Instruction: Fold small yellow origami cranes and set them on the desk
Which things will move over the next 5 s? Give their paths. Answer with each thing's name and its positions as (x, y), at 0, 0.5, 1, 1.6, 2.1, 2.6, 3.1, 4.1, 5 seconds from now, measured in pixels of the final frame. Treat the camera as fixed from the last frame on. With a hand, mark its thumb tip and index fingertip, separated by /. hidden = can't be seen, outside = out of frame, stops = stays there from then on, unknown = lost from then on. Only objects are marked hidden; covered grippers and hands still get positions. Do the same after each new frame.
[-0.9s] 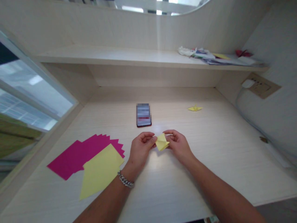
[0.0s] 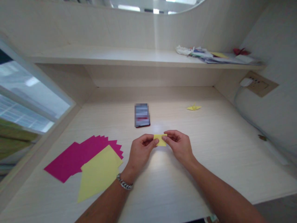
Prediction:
partly folded yellow origami paper: (160, 140) (160, 142) (161, 143) (162, 140) (160, 136) (161, 142) (162, 146) (160, 142) (159, 147)
right hand: (164, 138)/(164, 134) (164, 138)/(164, 135) (164, 137)/(164, 137) (166, 135)/(166, 134) (158, 143)/(161, 138) (163, 138)/(163, 141) (163, 138)/(163, 140) (162, 139)/(162, 135) (160, 143)/(161, 141)

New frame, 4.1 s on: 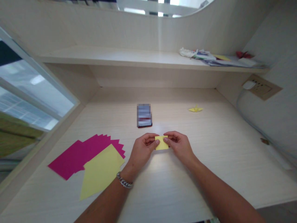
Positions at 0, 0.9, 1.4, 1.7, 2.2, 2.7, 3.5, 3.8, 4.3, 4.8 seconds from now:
partly folded yellow origami paper: (161, 143) (161, 148) (161, 147) (161, 149) (163, 152) (163, 151) (162, 152) (161, 153) (157, 151) (157, 142)
left hand: (160, 141)/(159, 137) (161, 142)/(159, 140) (160, 144)/(158, 142) (159, 145)/(159, 143) (159, 147)/(161, 146) (158, 145)/(160, 143) (160, 145)/(160, 142) (160, 146)/(158, 142) (157, 144)/(153, 139) (154, 134)/(156, 133)
right hand: (164, 140)/(164, 135) (162, 143)/(163, 142) (163, 142)/(163, 141) (164, 145)/(162, 142) (164, 143)/(161, 145) (163, 147)/(162, 145) (161, 147)/(161, 143) (160, 147)/(162, 151) (160, 148)/(161, 151) (159, 141)/(160, 145)

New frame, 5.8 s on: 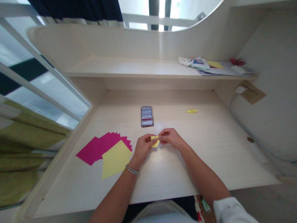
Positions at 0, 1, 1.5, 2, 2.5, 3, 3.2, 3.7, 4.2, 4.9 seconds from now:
left hand: (158, 140)/(157, 138) (155, 139)/(155, 139) (155, 139)/(155, 140) (155, 140)/(156, 138) (156, 137)/(156, 137) (155, 137)/(154, 134) (154, 137)/(153, 134) (154, 136)/(152, 134) (154, 137)/(153, 134) (152, 137)/(153, 139)
right hand: (157, 138)/(158, 137) (159, 136)/(157, 134) (158, 136)/(156, 135) (157, 137)/(156, 139) (157, 137)/(156, 138) (156, 137)/(156, 135) (156, 137)/(156, 136) (158, 131)/(158, 137) (156, 137)/(155, 139) (163, 139)/(160, 140)

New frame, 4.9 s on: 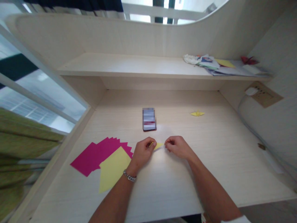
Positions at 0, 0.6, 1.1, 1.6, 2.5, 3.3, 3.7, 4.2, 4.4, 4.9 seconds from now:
partly folded yellow origami paper: (158, 146) (160, 150) (161, 140) (159, 143) (160, 141) stops
left hand: (156, 144)/(157, 145) (158, 148)/(160, 149) (159, 140)/(158, 137) (160, 143)/(159, 139) (159, 144)/(159, 139) (159, 143)/(158, 139) (157, 140)/(156, 136) (158, 140)/(159, 141) (158, 140)/(159, 141) (157, 138)/(157, 139)
right hand: (168, 145)/(165, 147) (164, 144)/(164, 147) (166, 137)/(166, 140) (163, 140)/(163, 140) (162, 140)/(165, 138) (161, 142)/(163, 137) (162, 140)/(163, 134) (164, 137)/(164, 137) stops

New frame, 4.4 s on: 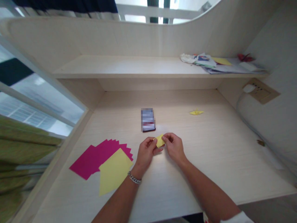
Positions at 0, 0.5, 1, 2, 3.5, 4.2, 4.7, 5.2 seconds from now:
partly folded yellow origami paper: (160, 141) (159, 140) (158, 140) (160, 142) (157, 144) (153, 143) (152, 144) (156, 146)
left hand: (158, 140)/(158, 141) (156, 139)/(156, 139) (155, 138)/(156, 139) (156, 141)/(156, 135) (162, 146)/(161, 138) (155, 142)/(156, 137) (155, 140)/(155, 138) (157, 144)/(157, 139)
right hand: (164, 138)/(163, 138) (163, 139)/(162, 138) (162, 141)/(160, 139) (160, 142)/(162, 143) (161, 142)/(159, 141) (157, 146)/(158, 145) (157, 149)/(154, 145) (160, 143)/(158, 141)

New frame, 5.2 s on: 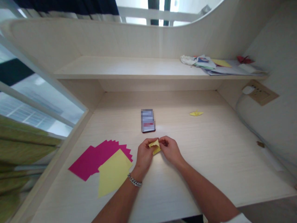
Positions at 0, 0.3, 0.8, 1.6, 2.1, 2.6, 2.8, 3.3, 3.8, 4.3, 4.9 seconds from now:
partly folded yellow origami paper: (155, 147) (156, 146) (156, 147) (157, 147) (156, 145) (156, 147) (156, 148) (157, 148) (159, 151) (160, 152) (160, 150)
left hand: (157, 145)/(157, 140) (157, 144)/(157, 137) (156, 145)/(157, 139) (157, 143)/(159, 138) (159, 145)/(159, 139) (158, 146)/(160, 140) (159, 146)/(160, 141) (160, 147)/(163, 146) (159, 151)/(162, 153) (159, 153)/(162, 155) (160, 151)/(162, 152)

